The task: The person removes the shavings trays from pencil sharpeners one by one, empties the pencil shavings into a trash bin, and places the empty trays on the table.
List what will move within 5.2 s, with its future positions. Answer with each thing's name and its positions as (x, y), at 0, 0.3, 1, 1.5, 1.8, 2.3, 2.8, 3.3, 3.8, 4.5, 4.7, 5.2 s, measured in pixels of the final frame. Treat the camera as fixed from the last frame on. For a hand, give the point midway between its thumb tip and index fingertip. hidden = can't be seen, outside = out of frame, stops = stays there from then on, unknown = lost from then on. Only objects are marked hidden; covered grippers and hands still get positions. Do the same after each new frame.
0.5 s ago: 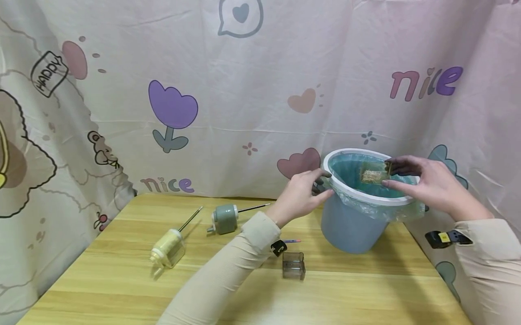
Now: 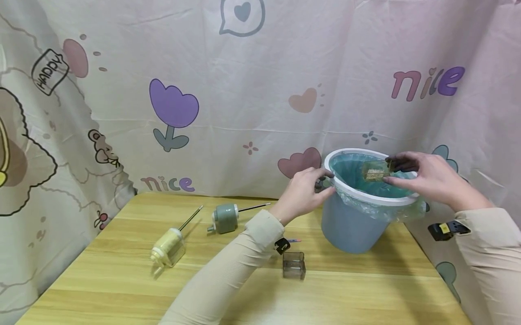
translucent yellow shavings tray: (376, 172) (376, 171) (376, 169) (377, 169) (378, 169) (383, 169) (385, 175) (386, 173) (386, 172) (377, 165) (370, 164) (347, 170)
left hand: (331, 183) (332, 182) (333, 181) (333, 182) (333, 182) (332, 182) (332, 182) (332, 182) (332, 182) (320, 183) (310, 182) (283, 186)
right hand: (384, 172) (384, 171) (380, 169) (378, 170) (378, 170) (380, 171) (378, 174) (379, 175) (383, 174) (379, 168) (374, 167) (352, 175)

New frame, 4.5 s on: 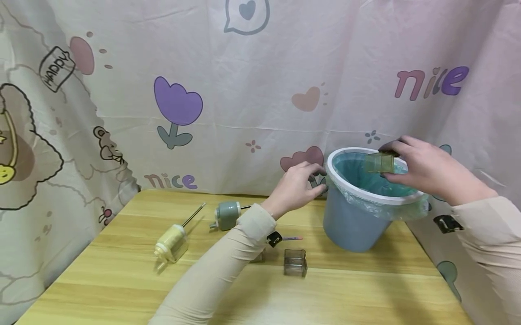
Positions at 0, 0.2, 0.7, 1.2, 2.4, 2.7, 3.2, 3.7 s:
translucent yellow shavings tray: (379, 163) (373, 163) (350, 169) (312, 187) (213, 259) (207, 263) (204, 262) (202, 260)
left hand: (322, 182) (312, 181) (285, 184) (251, 192) (180, 223) (175, 226) (175, 228) (170, 238)
right hand: (382, 167) (377, 166) (355, 173) (316, 191) (215, 263) (206, 268) stops

